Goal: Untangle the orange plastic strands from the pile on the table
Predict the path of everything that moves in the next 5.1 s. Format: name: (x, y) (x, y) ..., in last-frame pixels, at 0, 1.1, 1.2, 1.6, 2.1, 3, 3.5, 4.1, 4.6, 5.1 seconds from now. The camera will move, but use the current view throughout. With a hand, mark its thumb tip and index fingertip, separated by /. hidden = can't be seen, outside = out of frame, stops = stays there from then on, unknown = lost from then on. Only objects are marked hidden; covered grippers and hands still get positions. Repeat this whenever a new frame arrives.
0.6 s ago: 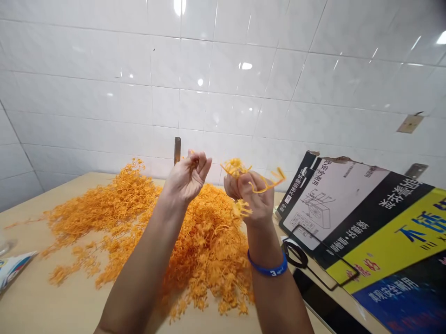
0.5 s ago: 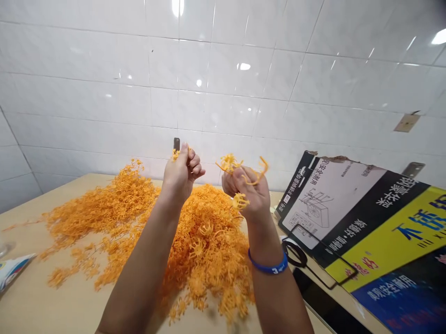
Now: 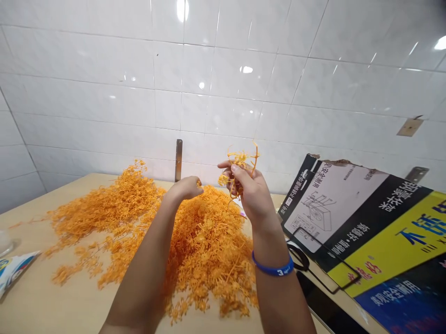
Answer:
orange plastic flower sprig: (237, 174) (223, 180) (223, 180) (242, 183) (239, 173) (230, 171) (238, 185) (237, 177) (233, 185) (233, 183)
left hand: (202, 192)/(199, 186) (217, 157)/(222, 168) (213, 159)/(216, 164) (208, 180)/(210, 177) (235, 171)/(239, 160) (219, 151)/(233, 158) (197, 166)/(205, 165) (220, 160)/(222, 169) (239, 186)/(244, 188) (234, 185)/(234, 187)
right hand: (231, 164)/(220, 169) (220, 178)/(230, 201) (222, 183)/(234, 206) (235, 161)/(232, 176) (237, 160)/(235, 171) (223, 173)/(224, 201) (237, 161)/(223, 170) (243, 157)/(229, 158) (244, 157)/(227, 162) (245, 155)/(229, 164)

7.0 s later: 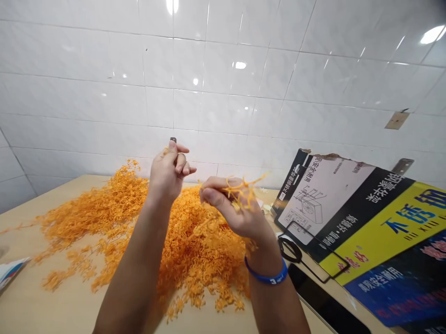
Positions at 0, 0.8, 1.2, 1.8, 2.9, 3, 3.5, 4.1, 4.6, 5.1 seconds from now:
orange plastic flower sprig: (233, 193) (212, 280) outside outside outside outside outside outside outside outside
left hand: (181, 137)/(190, 152) (154, 311)/(197, 274) outside/(226, 322) outside outside outside outside (175, 242)/(170, 224) outside/(203, 321) (146, 312)/(166, 320)
right hand: (205, 187)/(204, 205) (240, 220)/(241, 230) (268, 320)/(264, 323) outside outside outside outside outside outside outside

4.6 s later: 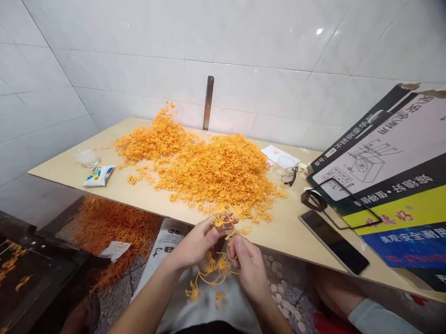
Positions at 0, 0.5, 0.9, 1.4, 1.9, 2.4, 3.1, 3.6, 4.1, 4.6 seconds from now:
orange plastic flower sprig: (217, 255) (208, 250) (204, 265) (211, 253) (209, 259) (204, 275) (220, 248) (210, 252) (198, 260) (221, 255)
left hand: (217, 225)/(231, 215) (199, 194)/(208, 205) (206, 154)/(200, 153) (203, 150)/(206, 146) (229, 222)/(245, 229) (172, 159)/(180, 171) (222, 233)/(226, 225) (219, 239)/(222, 229) (213, 235)/(209, 238) (179, 174)/(184, 173)
right hand: (236, 237)/(232, 260) (217, 250)/(228, 275) (222, 241)/(228, 263) (223, 228)/(239, 244) (224, 233)/(243, 249) (215, 257)/(233, 278) (238, 216)/(236, 236) (206, 252)/(210, 236) (193, 251)/(204, 260) (230, 246)/(230, 264)

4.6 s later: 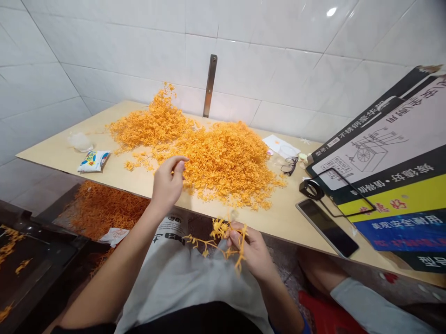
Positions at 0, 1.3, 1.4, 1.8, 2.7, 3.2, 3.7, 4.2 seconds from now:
orange plastic flower sprig: (222, 238) (214, 238) (216, 240) (208, 252) (202, 246) (211, 256) (222, 229) (231, 229)
left hand: (180, 158)/(185, 158) (223, 218)/(225, 222) (220, 215)/(222, 223) (162, 161)/(169, 164) (220, 199)/(239, 201) (206, 186)/(219, 197) (201, 152)/(194, 141) (234, 241)/(237, 210)
right hand: (231, 229)/(231, 246) (217, 229)/(218, 242) (217, 229)/(221, 244) (212, 234)/(213, 251) (208, 225)/(206, 242) (217, 226)/(216, 249) (240, 206)/(227, 214) (237, 208)/(227, 201)

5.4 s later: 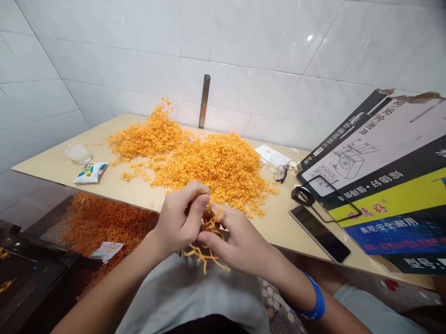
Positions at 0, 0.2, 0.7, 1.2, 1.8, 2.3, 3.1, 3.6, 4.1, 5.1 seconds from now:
orange plastic flower sprig: (209, 234) (206, 237) (209, 257) (253, 252) (246, 245) (214, 243) hidden hidden hidden hidden
tangled clump of orange plastic sprigs: (148, 136) (148, 136) (148, 136) (148, 136) (148, 136) (148, 136) (148, 136) (148, 136) (138, 134) (144, 132)
left hand: (207, 196)/(206, 207) (207, 188)/(203, 205) (162, 173)/(163, 187) (204, 160)/(208, 160) (213, 212)/(213, 225) (154, 224)/(159, 227) (74, 207)/(65, 212) (131, 169)/(137, 174) (166, 154)/(166, 145) (128, 114)/(128, 119)
right hand: (197, 231)/(204, 237) (193, 238)/(209, 258) (205, 248)/(225, 270) (263, 207)/(269, 234) (252, 210)/(254, 228) (250, 221)/(237, 222) (192, 250)/(185, 249) (175, 144)/(172, 152) (167, 138)/(167, 140) (155, 122)/(158, 118)

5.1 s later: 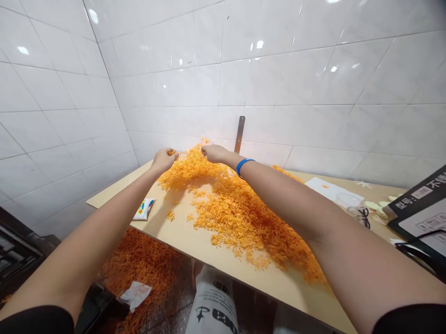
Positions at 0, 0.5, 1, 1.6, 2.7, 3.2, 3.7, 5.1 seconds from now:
orange plastic flower sprig: hidden hidden hidden hidden (205, 162) (255, 91) (312, 210) outside
left hand: (179, 155)/(179, 158) (185, 167)/(183, 162) (191, 199)/(190, 197) (207, 193)/(200, 189) unknown
right hand: (201, 160)/(203, 156) (201, 160)/(206, 159) (200, 164)/(203, 164) (193, 155)/(195, 156) (207, 159)/(210, 166) (265, 82)/(270, 96) (329, 198)/(317, 208) (349, 290)/(342, 313)

